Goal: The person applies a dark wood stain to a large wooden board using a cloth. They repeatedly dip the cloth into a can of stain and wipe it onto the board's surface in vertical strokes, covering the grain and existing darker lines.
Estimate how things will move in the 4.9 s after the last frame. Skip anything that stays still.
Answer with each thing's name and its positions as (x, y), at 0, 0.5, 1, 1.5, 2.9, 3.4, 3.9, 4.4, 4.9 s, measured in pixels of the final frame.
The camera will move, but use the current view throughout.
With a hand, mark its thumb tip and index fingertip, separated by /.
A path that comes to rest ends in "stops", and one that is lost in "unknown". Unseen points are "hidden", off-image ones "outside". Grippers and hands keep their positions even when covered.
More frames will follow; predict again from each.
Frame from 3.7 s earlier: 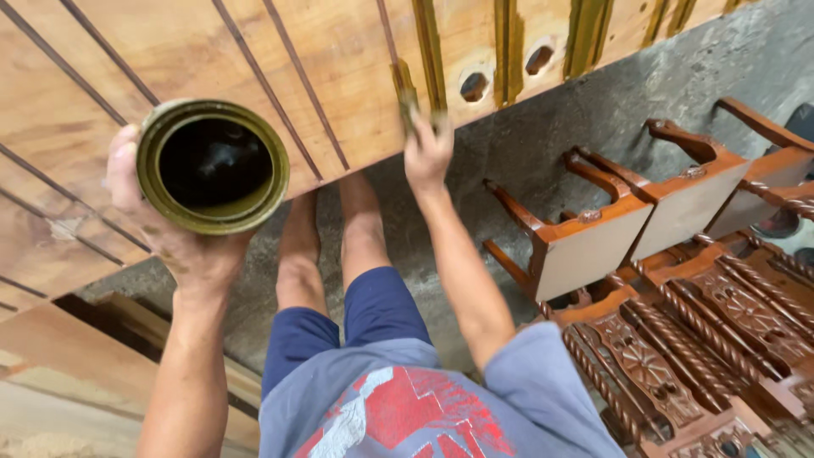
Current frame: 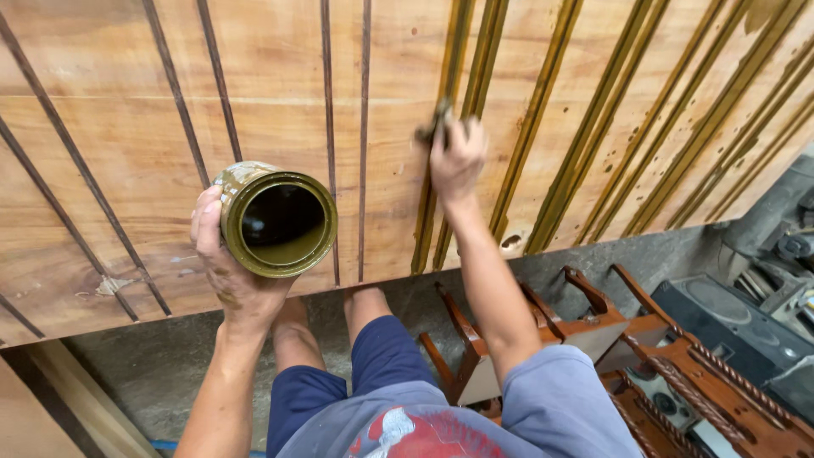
open can of wood stain: (277, 220) (262, 224) (257, 243) (273, 296) (247, 325) (233, 246) (235, 277) (185, 417) outside
stain-soaked cloth: (435, 127) (433, 131) (429, 132) (425, 132) (426, 174) (433, 145) (441, 113) (369, 278) (429, 395)
left hand: (316, 239)/(214, 207) (299, 237)/(198, 203) (296, 251)/(188, 229) (302, 302)/(222, 294) (288, 334)/(194, 327) (288, 250)/(168, 226) (296, 285)/(173, 279) (244, 420)/(128, 436) outside

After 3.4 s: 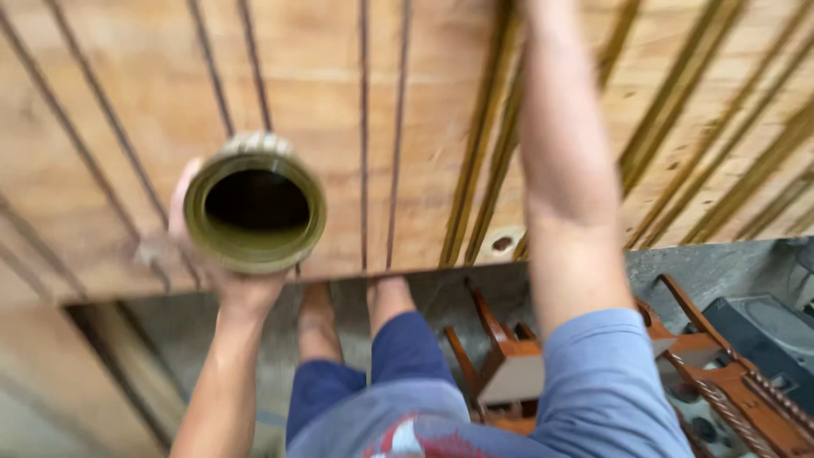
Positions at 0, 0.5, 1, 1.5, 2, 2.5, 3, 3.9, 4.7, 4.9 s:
open can of wood stain: (254, 206) (255, 240) (199, 376) outside outside outside (539, 451) (693, 362) outside outside
stain-soaked cloth: (478, 120) (491, 83) (397, 257) (448, 387) (508, 409) (618, 443) (670, 354) (736, 329) outside outside
left hand: (312, 217)/(188, 177) (318, 255)/(189, 234) (257, 386)/(143, 388) outside outside (455, 452)/outside (524, 443)/outside (650, 371)/(724, 353) (809, 370)/outside (813, 372)/outside

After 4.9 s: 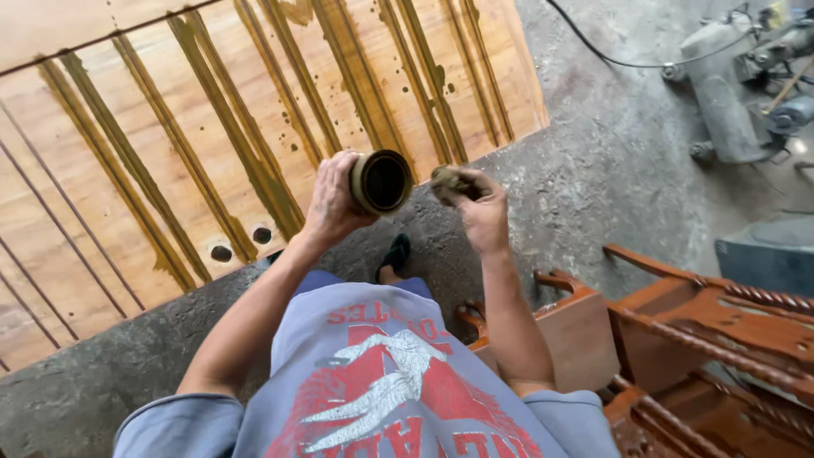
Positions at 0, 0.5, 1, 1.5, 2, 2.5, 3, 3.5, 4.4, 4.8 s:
open can of wood stain: (378, 182) (498, 179) (537, 130) (571, 67) (570, 43) (564, 32) (557, 36) (504, 49) (484, 66) (498, 99)
stain-soaked cloth: (449, 184) (515, 159) (572, 138) (610, 74) (610, 6) (581, 3) outside (517, 21) outside (498, 12)
left hand: (377, 214)/(358, 155) (483, 208)/(496, 148) (524, 159)/(533, 96) (561, 99)/(560, 32) (577, 76)/(551, 26) (585, 56)/(551, 12) (575, 55)/(540, 18) (517, 70)/(479, 36) (513, 76)/(464, 68) (526, 96)/(476, 106)
right hand: (445, 188)/(448, 173) (495, 190)/(495, 194) (579, 141)/(578, 128) (604, 86)/(606, 57) (606, 18)/outside (582, 3)/outside (566, 4)/outside (513, 22)/(513, 20) (515, 3)/outside (504, 18)/(499, 9)

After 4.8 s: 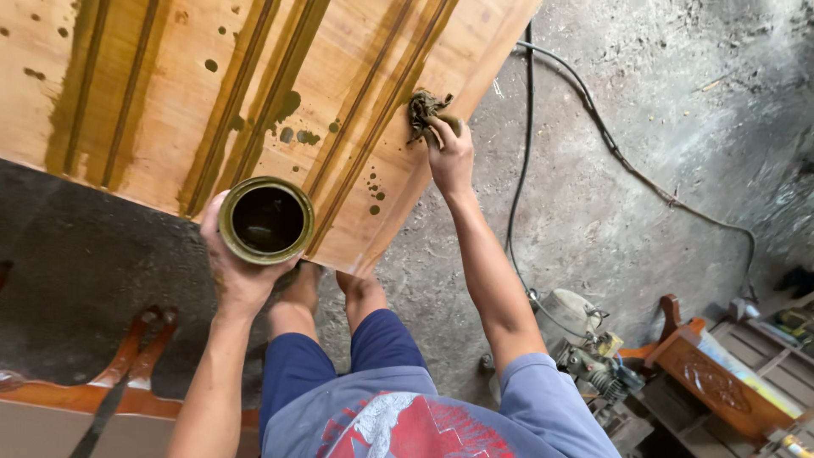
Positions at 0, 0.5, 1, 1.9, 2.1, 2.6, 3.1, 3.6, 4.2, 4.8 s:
open can of wood stain: (266, 220) (265, 290) (301, 294) (336, 262) (332, 263) (328, 246) (295, 290) (271, 359) (277, 378) (262, 384)
stain-soaked cloth: (427, 114) (455, 90) (461, 86) (411, 152) (464, 41) outside (488, 4) (365, 192) (361, 252) (307, 235)
left hand: (306, 252)/(217, 198) (309, 303)/(219, 289) (345, 298)/(266, 297) (385, 271)/(305, 266) (382, 271)/(299, 269) (381, 257)/(298, 252) (344, 286)/(282, 284) (322, 348)/(248, 377) (319, 362)/(244, 390) (300, 369)/(231, 398)
right hand: (427, 128)/(431, 114) (467, 94)/(471, 91) (487, 84)/(488, 75) (421, 155)/(403, 144) (460, 84)/(437, 70) (467, 66)/(446, 43) (473, 34)/(468, 8) (384, 197)/(356, 188) (358, 256)/(340, 251) (305, 241)/(295, 242)

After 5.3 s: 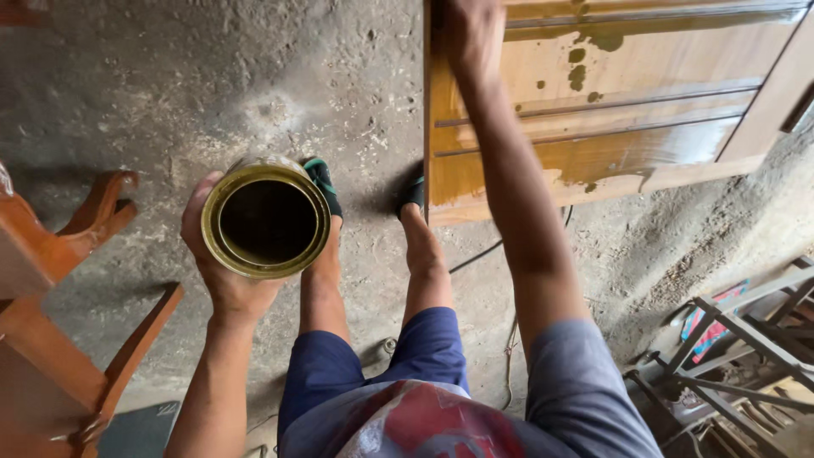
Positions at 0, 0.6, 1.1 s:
open can of wood stain: (266, 218) (323, 216) (380, 228)
stain-soaked cloth: (461, 162) (478, 188) (418, 218)
left hand: (309, 234)/(221, 192) (355, 246)/(290, 188) (406, 266)/(358, 201)

